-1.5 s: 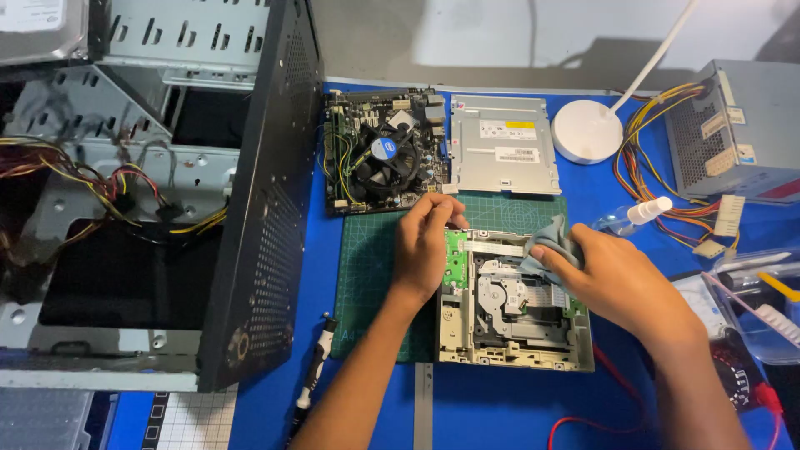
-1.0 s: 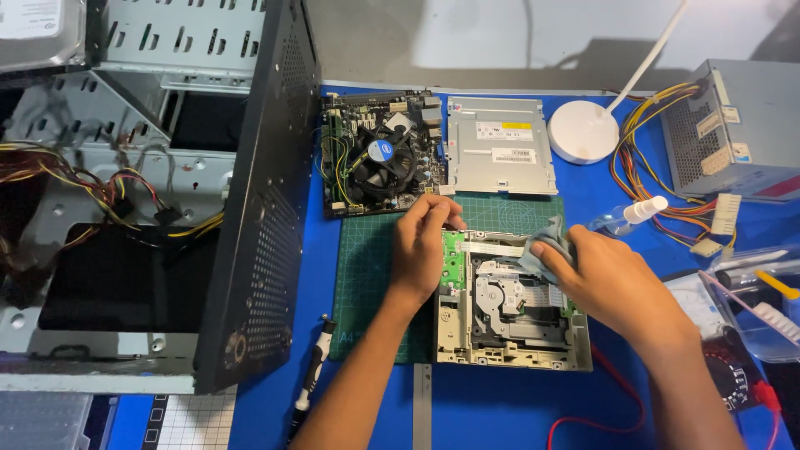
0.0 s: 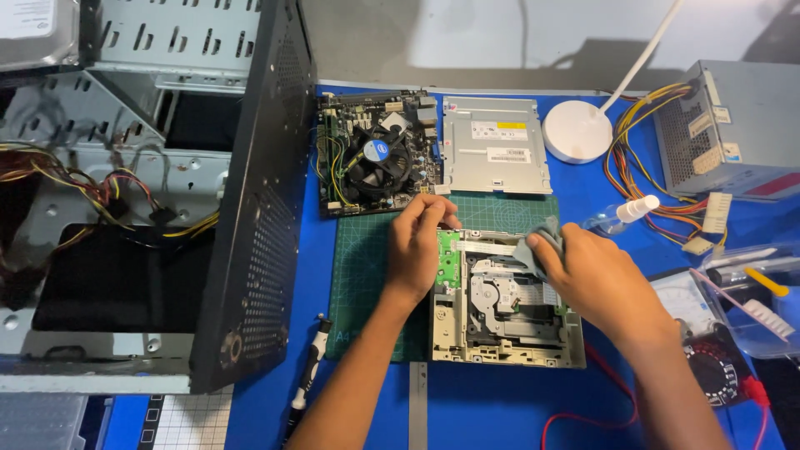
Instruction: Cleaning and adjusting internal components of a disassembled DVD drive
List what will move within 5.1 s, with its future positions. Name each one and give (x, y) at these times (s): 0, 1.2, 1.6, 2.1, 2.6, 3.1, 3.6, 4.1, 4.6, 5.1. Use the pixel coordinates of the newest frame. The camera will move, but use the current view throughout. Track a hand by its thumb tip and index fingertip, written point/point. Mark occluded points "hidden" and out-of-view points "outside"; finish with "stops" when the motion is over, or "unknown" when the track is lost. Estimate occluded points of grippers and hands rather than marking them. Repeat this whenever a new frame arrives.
right hand: (531, 241)/(563, 267) (528, 242)/(566, 269) (525, 248)/(562, 271) (528, 242)/(568, 269) (532, 250)/(580, 274) (529, 252)/(574, 275) (531, 253)/(571, 275) stops

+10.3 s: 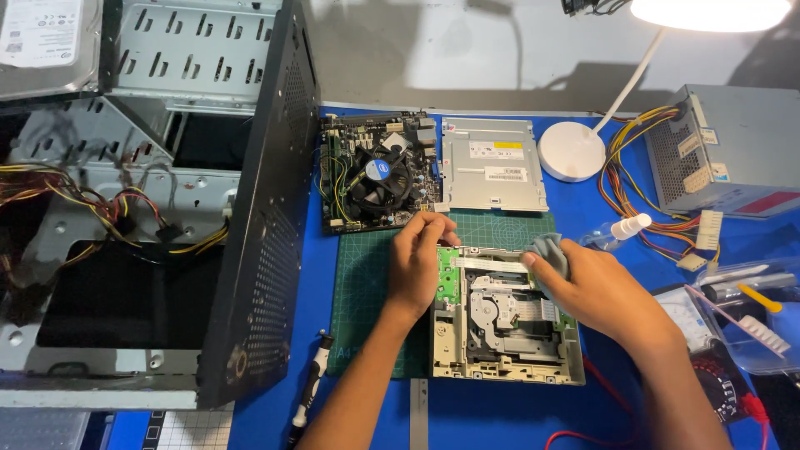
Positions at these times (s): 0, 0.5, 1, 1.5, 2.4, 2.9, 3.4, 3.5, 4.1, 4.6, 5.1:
right hand: (526, 258)/(558, 287) (527, 258)/(559, 288) (527, 259)/(560, 289) (523, 267)/(557, 286) (529, 263)/(571, 286) (527, 268)/(566, 287) (523, 271)/(564, 289) (523, 267)/(561, 289) (527, 269)/(585, 287) (528, 268)/(584, 294) (526, 261)/(563, 298)

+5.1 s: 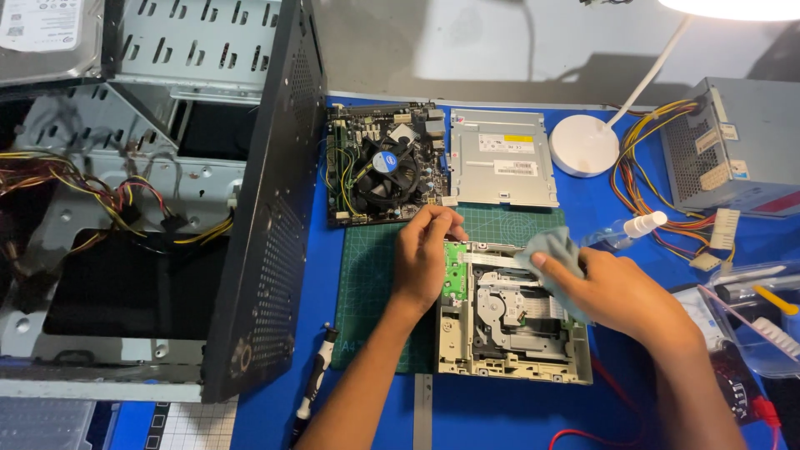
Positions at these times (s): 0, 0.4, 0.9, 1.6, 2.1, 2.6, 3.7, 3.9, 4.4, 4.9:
right hand: (535, 257)/(572, 295) (545, 266)/(586, 299) (537, 253)/(559, 285) (545, 260)/(568, 285) (543, 271)/(572, 296) (535, 249)/(558, 275) (536, 266)/(550, 270) (537, 252)/(567, 287) (533, 255)/(564, 285) (535, 259)/(559, 277)

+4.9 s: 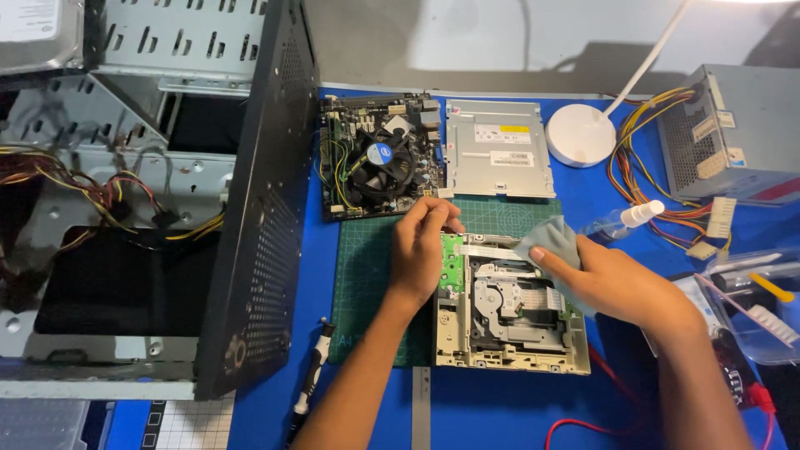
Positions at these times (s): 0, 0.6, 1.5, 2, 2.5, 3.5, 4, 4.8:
light blue cleaning cloth: (551, 249) (555, 250) (567, 257) (580, 268) (579, 280) (578, 283) (574, 279) (567, 273)
right hand: (532, 250)/(557, 268) (539, 254)/(549, 254) (548, 265)/(573, 288) (561, 277)/(606, 293) (562, 308)/(590, 299) (565, 293)/(559, 287) (563, 270)/(590, 294) (548, 256)/(558, 280)

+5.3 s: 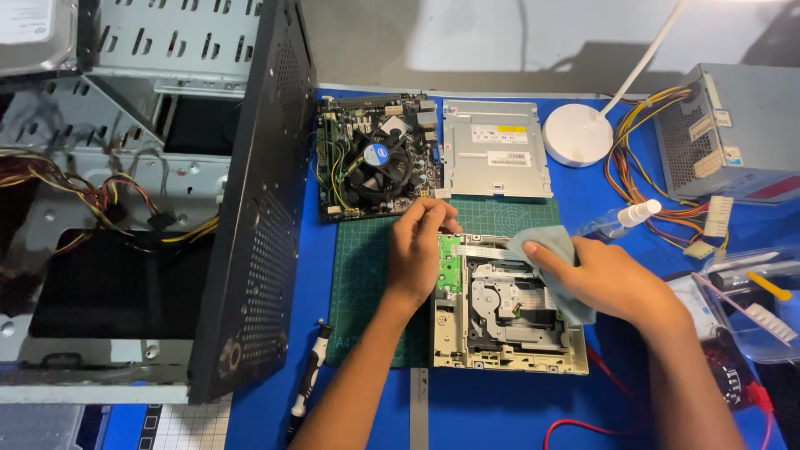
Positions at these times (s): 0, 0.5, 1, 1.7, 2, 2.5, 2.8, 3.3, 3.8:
light blue cleaning cloth: (549, 260) (558, 267) (561, 267) (560, 267) (563, 269) (553, 262) (555, 264) (552, 264) (559, 262)
right hand: (527, 244)/(555, 281) (535, 262)/(552, 274) (531, 267)/(550, 276) (529, 272)/(548, 276) (534, 271)/(567, 291) (539, 250)/(553, 282) (544, 250)/(553, 283) (538, 255)/(549, 279) (549, 249)/(548, 273)

